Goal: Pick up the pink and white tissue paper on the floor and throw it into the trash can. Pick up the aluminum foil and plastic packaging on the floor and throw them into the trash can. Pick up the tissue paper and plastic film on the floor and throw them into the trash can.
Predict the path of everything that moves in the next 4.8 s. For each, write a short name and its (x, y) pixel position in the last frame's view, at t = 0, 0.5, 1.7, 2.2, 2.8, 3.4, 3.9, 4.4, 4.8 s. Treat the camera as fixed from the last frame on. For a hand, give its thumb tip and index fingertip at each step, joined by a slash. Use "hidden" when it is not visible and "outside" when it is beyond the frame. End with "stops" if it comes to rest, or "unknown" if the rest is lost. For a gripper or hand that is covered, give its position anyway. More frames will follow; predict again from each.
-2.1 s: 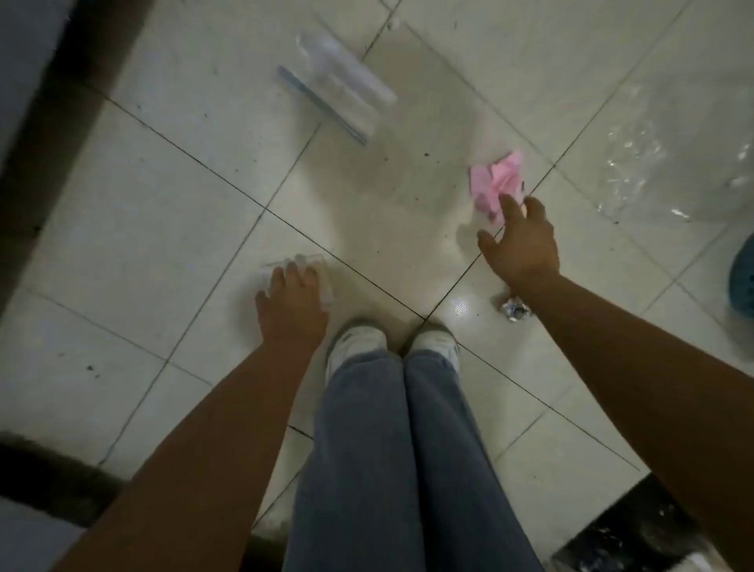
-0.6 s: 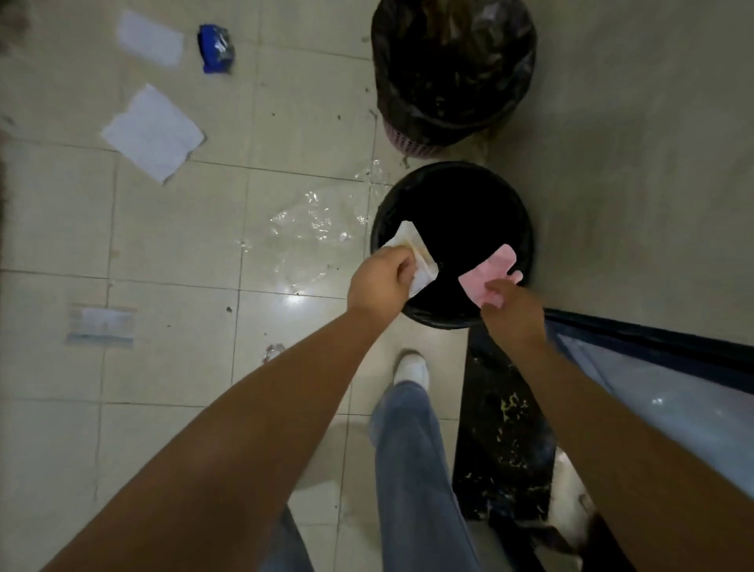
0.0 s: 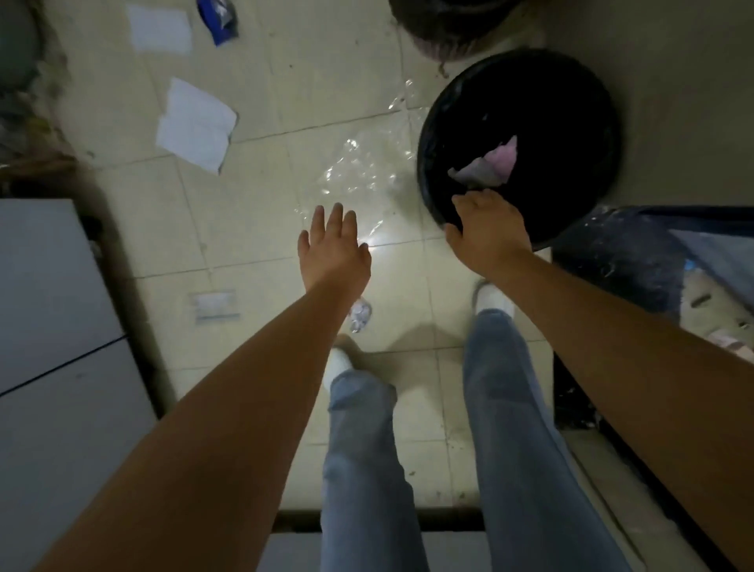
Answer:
crumpled aluminum foil: (358, 314) (358, 314) (263, 280) (293, 277) (550, 189) (513, 176) stops
small clear zip bag: (214, 307) (214, 307) (224, 311) (192, 275) (426, 137) (490, 118) hidden hidden hidden
clear plastic film: (359, 177) (359, 177) (359, 177) (359, 177) (359, 177) (359, 177) (359, 177) (359, 177) (363, 203)
left hand: (360, 237)/(344, 202) (166, 323)/(163, 295) (192, 327)/(199, 316) (161, 293)/(163, 291) (411, 146)/(406, 144) (370, 111)/(381, 75) (156, 95)/(156, 37) (195, 159)/(185, 130) (209, 164)/(209, 154)
right hand: (447, 222)/(458, 192) (269, 312)/(289, 296) (230, 284)/(231, 269) (221, 288)/(229, 262) (508, 138)/(543, 153) (451, 158)/(488, 133) (244, 139)/(292, 125) (281, 189)/(312, 181) (313, 195)/(329, 199)

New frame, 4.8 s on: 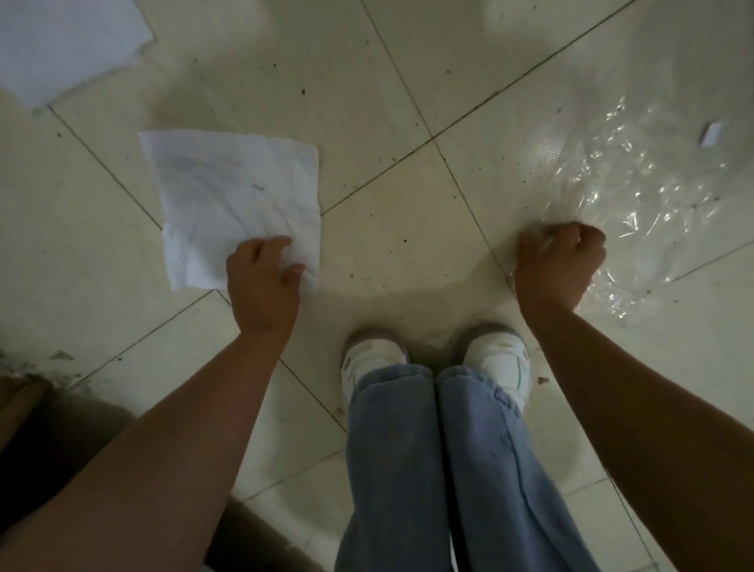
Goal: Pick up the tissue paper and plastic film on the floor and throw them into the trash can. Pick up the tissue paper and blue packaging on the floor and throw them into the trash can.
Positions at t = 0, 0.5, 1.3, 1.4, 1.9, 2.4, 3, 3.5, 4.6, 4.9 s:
clear plastic film: (636, 200) (709, 131) hidden hidden outside hidden hidden hidden hidden hidden
large square white tissue: (236, 203) (308, 218) hidden hidden outside outside stops
left hand: (295, 267)/(281, 246) (315, 247)/(296, 231) unknown
right hand: (532, 232)/(557, 224) (684, 231)/(665, 207) unknown

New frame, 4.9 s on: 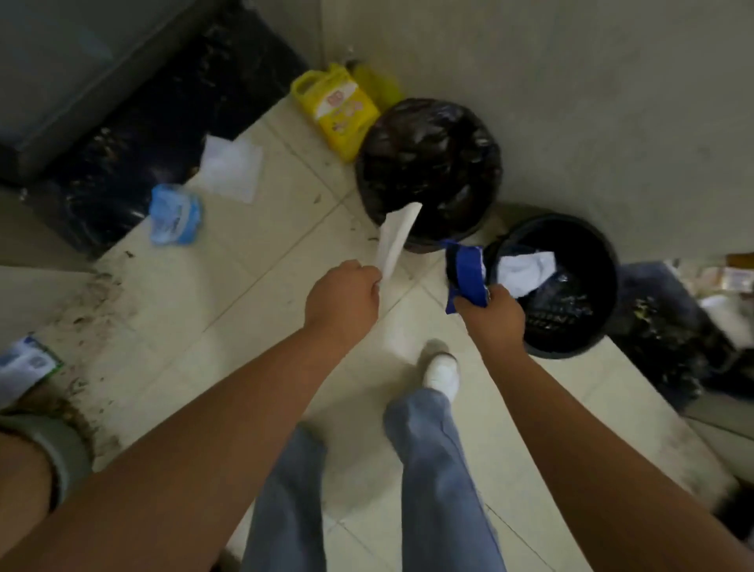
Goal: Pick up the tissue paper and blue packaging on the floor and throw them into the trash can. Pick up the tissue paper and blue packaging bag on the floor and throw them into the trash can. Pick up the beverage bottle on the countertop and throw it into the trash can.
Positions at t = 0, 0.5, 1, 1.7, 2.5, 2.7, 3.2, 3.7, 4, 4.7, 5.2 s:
rectangular white tissue: (396, 236) (547, 274) (545, 279) (545, 279) (545, 279) (545, 279) (545, 279) hidden hidden hidden hidden
small dark blue wrapper: (467, 276) (585, 292) hidden hidden hidden hidden hidden hidden hidden hidden hidden
thin white tissue sheet: (230, 167) (230, 167) (230, 167) (230, 167) (226, 175) (232, 164) (473, 214) (557, 326) (531, 314) stops
light blue packaging bag: (174, 215) (174, 215) (174, 215) (174, 215) (185, 201) (187, 167) (410, 183) (550, 282) (550, 263) stops
left hand: (373, 276)/(372, 277) (563, 293)/(549, 284) (448, 245)/(428, 214) (155, 216)/(130, 204) (151, 199)/(148, 195) (142, 149)/(141, 144) (400, 116)/(405, 115) (576, 299)/(577, 281) (616, 333)/(622, 321) unknown
right hand: (458, 301)/(474, 309) (596, 316)/(606, 315) (510, 235)/(513, 215) (213, 177)/(221, 154) (234, 176)/(239, 179) (236, 151)/(241, 151) (514, 220)/(509, 214) (581, 349)/(584, 341) (617, 397)/(610, 388) unknown

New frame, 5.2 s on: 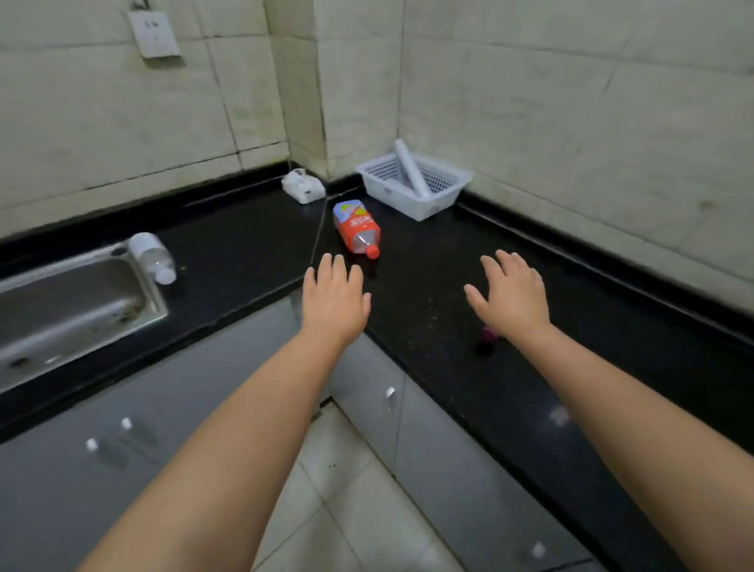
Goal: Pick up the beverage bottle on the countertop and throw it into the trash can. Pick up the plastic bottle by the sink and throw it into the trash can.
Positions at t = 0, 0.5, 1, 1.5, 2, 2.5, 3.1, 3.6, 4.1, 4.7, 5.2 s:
red-labeled iced tea bottle: (356, 226) (355, 219) (369, 223) (611, 336) hidden hidden hidden hidden hidden hidden hidden
clear bottle with purple cap: (490, 334) (490, 334) (480, 278) (691, 453) hidden hidden hidden hidden hidden hidden hidden
left hand: (366, 290)/(351, 260) (370, 266)/(388, 245) (399, 249)/(414, 239) (617, 341)/(657, 331) unknown
right hand: (467, 287)/(485, 256) (472, 323)/(510, 306) (472, 293)/(482, 294) (653, 445)/(705, 461) unknown

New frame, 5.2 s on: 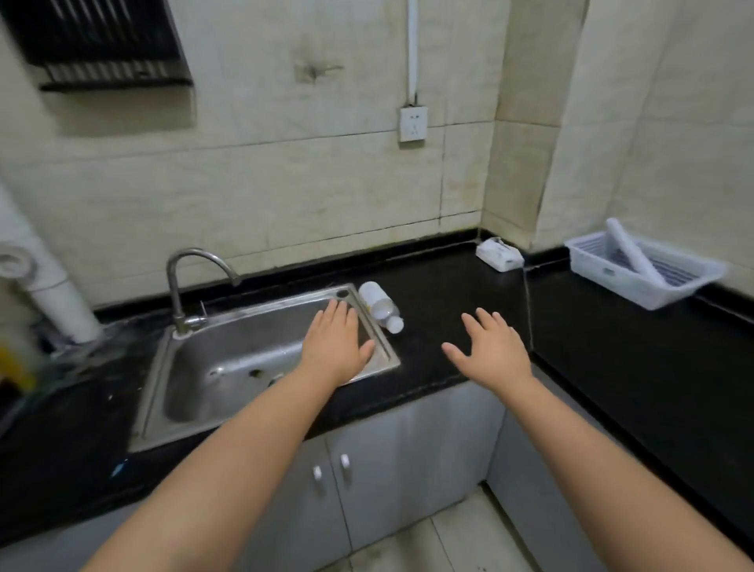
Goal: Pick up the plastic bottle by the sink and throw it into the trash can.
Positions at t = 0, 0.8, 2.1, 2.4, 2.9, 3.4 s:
left hand: (374, 334)/(351, 299) (324, 275)/(310, 261) unknown
right hand: (443, 342)/(463, 311) (373, 309)/(390, 298) unknown

